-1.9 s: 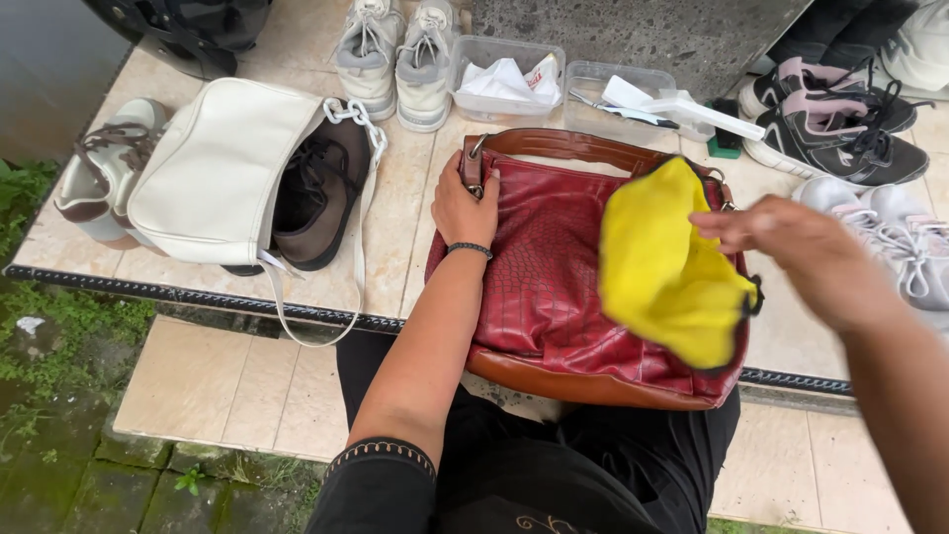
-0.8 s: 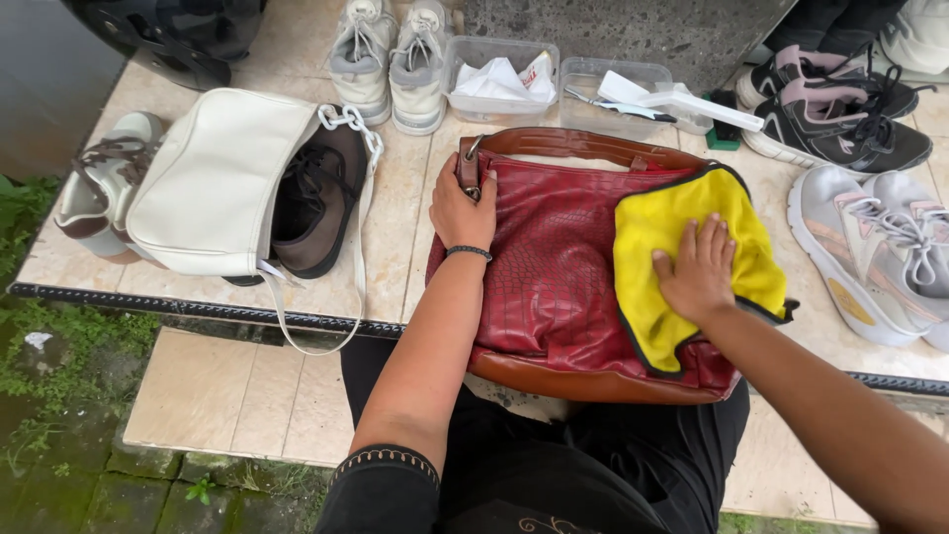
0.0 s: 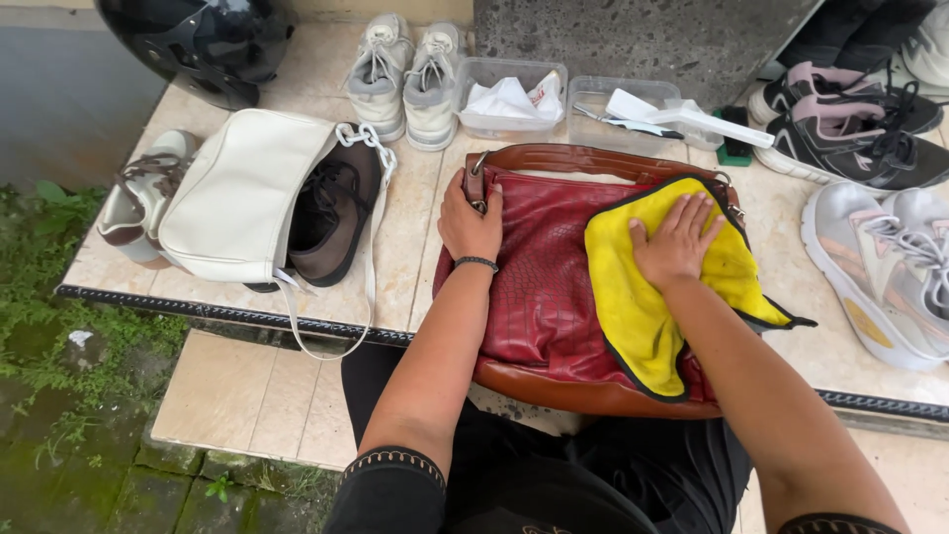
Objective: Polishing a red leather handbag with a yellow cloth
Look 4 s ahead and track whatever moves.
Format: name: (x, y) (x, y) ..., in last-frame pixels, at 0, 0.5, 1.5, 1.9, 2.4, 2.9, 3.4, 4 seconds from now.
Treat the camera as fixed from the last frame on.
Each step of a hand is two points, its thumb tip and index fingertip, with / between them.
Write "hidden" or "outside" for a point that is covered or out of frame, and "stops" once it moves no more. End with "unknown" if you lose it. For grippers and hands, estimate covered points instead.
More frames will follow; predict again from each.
yellow cloth: (667, 279) (640, 280) (572, 287) (600, 284) (564, 271) (630, 275) (656, 314) (671, 321)
right hand: (631, 225)/(684, 196) (569, 230)/(604, 193) (506, 240)/(495, 210) (545, 236)/(554, 206) (506, 230)/(499, 194) (594, 227)/(610, 188) (622, 270)/(620, 231) (633, 273)/(637, 237)

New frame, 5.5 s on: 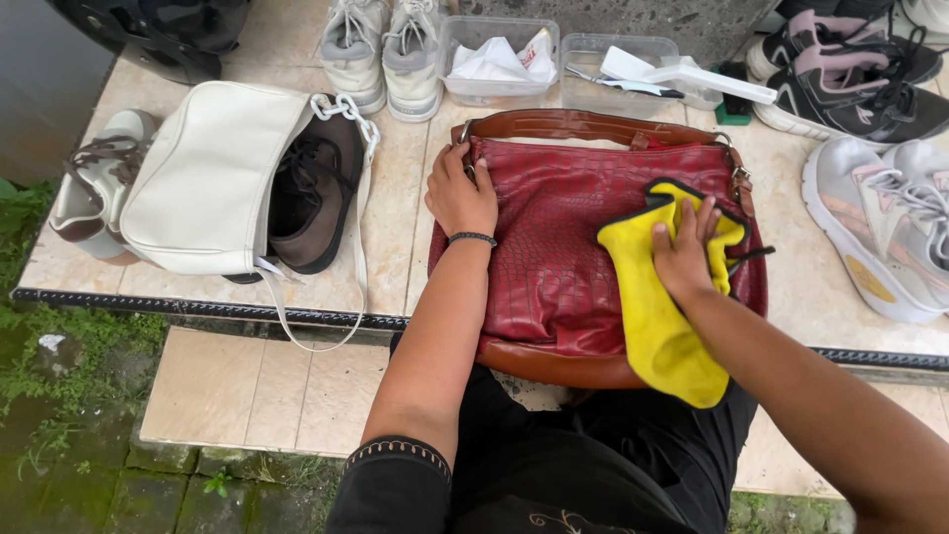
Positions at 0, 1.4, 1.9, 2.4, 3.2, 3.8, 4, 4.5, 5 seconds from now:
yellow cloth: (672, 285) (721, 292) (708, 296) (708, 325) (566, 226) (575, 243) (566, 266) (544, 263) (570, 311)
left hand: (480, 164)/(465, 149) (479, 166)/(463, 150) (477, 166)/(462, 149) (477, 165)/(463, 151) (436, 174)/(437, 156) (483, 173)/(473, 164) (485, 170)/(465, 163) (489, 177)/(462, 159) (481, 175)/(462, 164)
right hand: (655, 230)/(687, 204) (717, 243)/(728, 220) (717, 253)/(739, 228) (690, 299)/(685, 267) (502, 188)/(490, 160) (497, 234)/(484, 226) (482, 246)/(465, 245) (471, 220)/(476, 199) (498, 338)/(485, 337)

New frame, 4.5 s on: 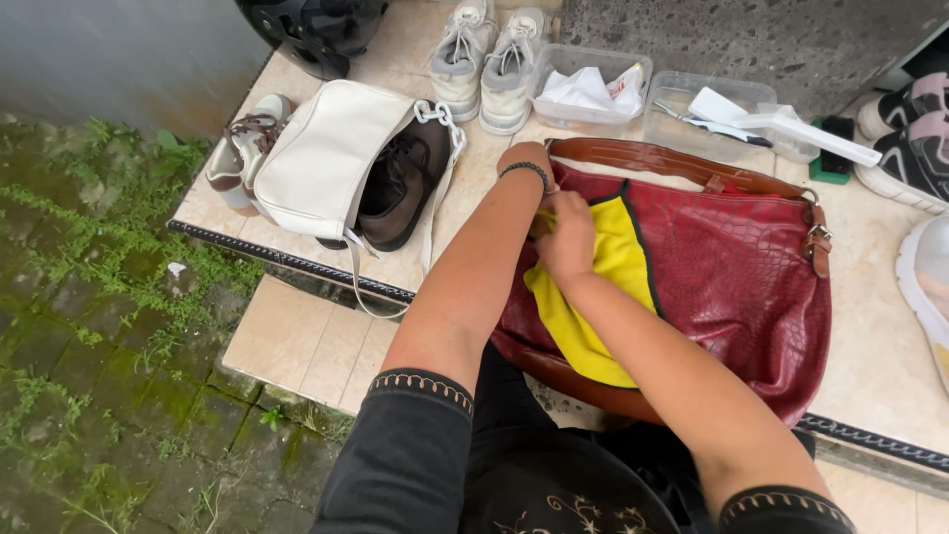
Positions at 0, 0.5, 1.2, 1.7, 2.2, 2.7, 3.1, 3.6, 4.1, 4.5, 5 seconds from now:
yellow cloth: (596, 282) (611, 332) (613, 336) (642, 338) (714, 308) (698, 285) (699, 283) (659, 265) (722, 277) (716, 277) (711, 274)
red leather handbag: (667, 283) (663, 284) (655, 271) (650, 275) (643, 280) (634, 280) (634, 279) (637, 283) (645, 278) (645, 276) (637, 276)
left hand: (560, 191)/(537, 171) (553, 188)/(537, 176) (544, 182)/(534, 170) (545, 176)/(540, 180) (553, 178)/(543, 176) (548, 178)/(538, 176) (547, 177)/(537, 177) (545, 177)/(537, 174) (550, 177)/(541, 173) (548, 175)/(541, 168) (556, 178)/(541, 167)
right hand: (534, 229)/(542, 210) (535, 342)/(523, 338) (535, 345)/(517, 334) (579, 345)/(569, 337) (688, 285)/(685, 251) (661, 254)/(679, 217) (663, 254)/(675, 214) (635, 209)/(653, 174) (710, 227)/(726, 195) (702, 228)/(716, 194) (700, 226)/(710, 194)

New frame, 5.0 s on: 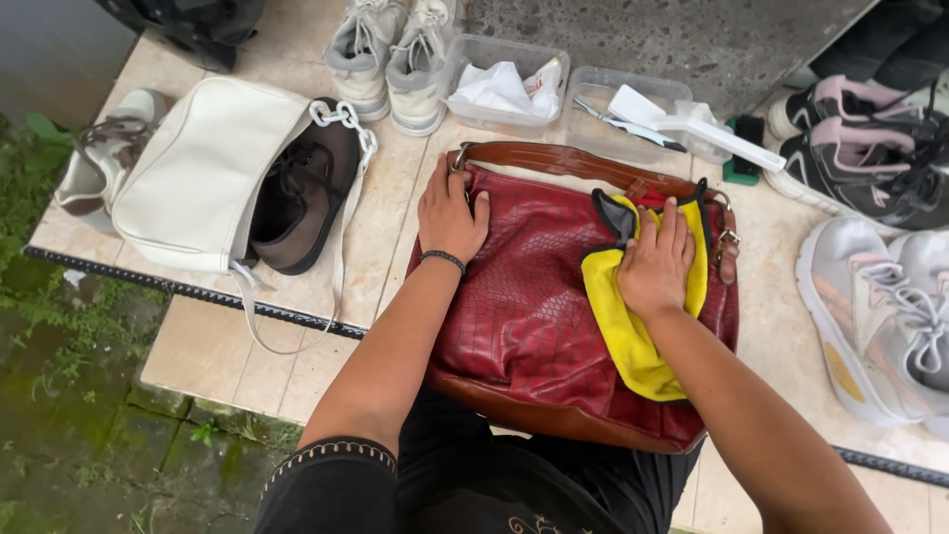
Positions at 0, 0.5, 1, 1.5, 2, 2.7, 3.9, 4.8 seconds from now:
yellow cloth: (645, 291) (649, 288) (650, 287) (649, 291) (675, 301) (531, 234) (570, 259) (659, 306)
left hand: (485, 194)/(469, 181) (483, 194)/(469, 180) (482, 195)/(471, 180) (483, 197)/(472, 181) (481, 194)/(474, 180) (464, 188)/(458, 168) (475, 184)/(467, 180) (475, 185)/(467, 182)
right hand: (633, 241)/(643, 207) (631, 243)/(640, 212) (632, 241)/(642, 212) (634, 242)/(662, 205) (653, 279)/(687, 237) (494, 202)/(500, 170) (536, 230)/(539, 196) (619, 283)/(645, 251)

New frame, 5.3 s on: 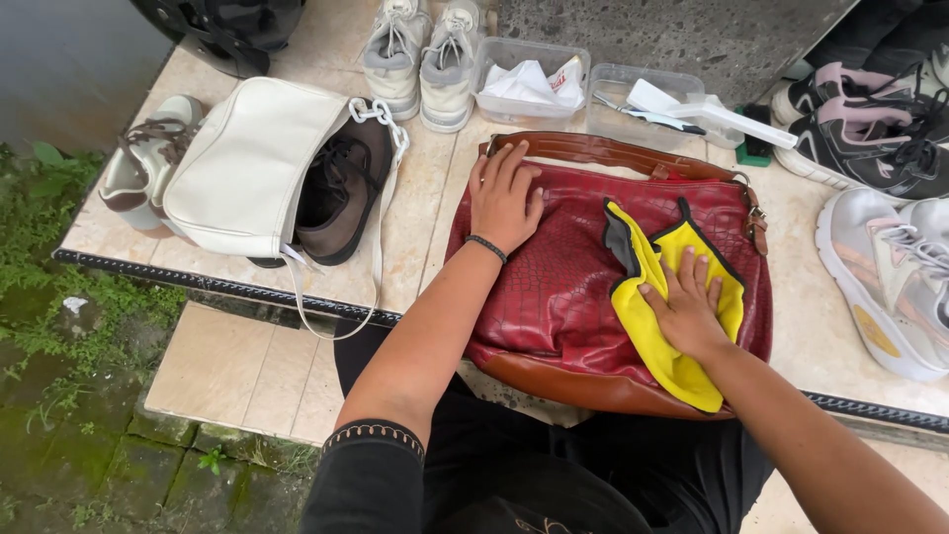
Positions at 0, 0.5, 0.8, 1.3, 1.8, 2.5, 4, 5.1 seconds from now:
yellow cloth: (676, 304) (675, 301) (674, 304) (666, 274) (598, 225) (564, 203) (605, 219) (703, 226)
left hand: (538, 187)/(535, 172) (539, 192)/(546, 159) (540, 189)/(549, 178) (545, 210)/(550, 205) (519, 200)/(530, 172) (493, 205)/(482, 164) (507, 192)/(510, 154) (530, 204)/(517, 198)
right hand: (640, 285)/(660, 258) (639, 283)/(658, 259) (640, 284)/(659, 260) (691, 236)/(686, 226) (549, 202)/(549, 180) (502, 178)/(509, 173) (570, 201)/(568, 183) (724, 216)/(722, 179)

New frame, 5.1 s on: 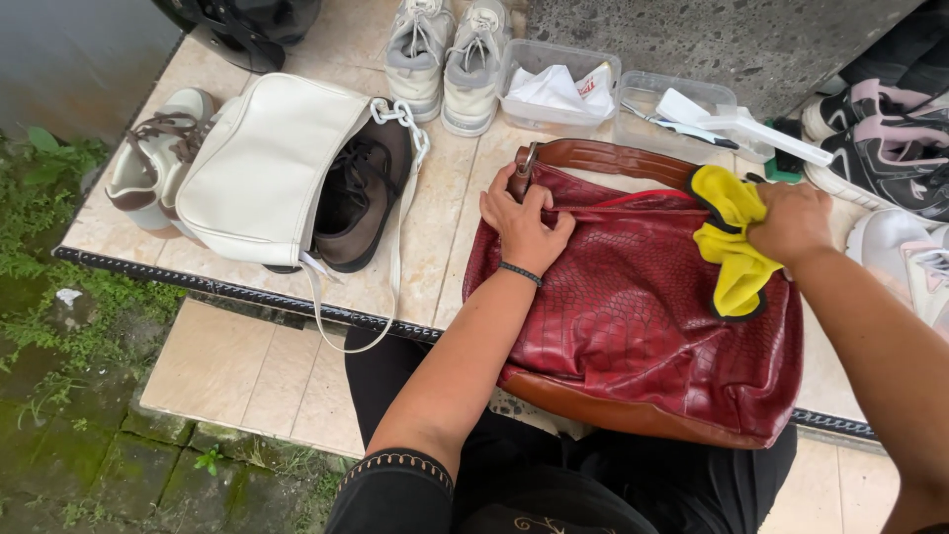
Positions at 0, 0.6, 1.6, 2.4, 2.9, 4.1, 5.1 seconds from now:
yellow cloth: (733, 240) (634, 227) (631, 221) (709, 264) (644, 247) (685, 296) (830, 243)
left hand: (561, 215)/(548, 209) (562, 207)/(539, 207) (554, 205)/(534, 204) (553, 210)/(534, 207) (553, 211)/(534, 206) (544, 202)/(533, 163) (533, 189)/(506, 163)
right hand: (755, 232)/(753, 193) (599, 222)/(597, 197) (576, 219)/(581, 189) (708, 243)/(714, 217) (615, 249)/(623, 210) (701, 269)/(698, 280) (862, 241)/(859, 233)

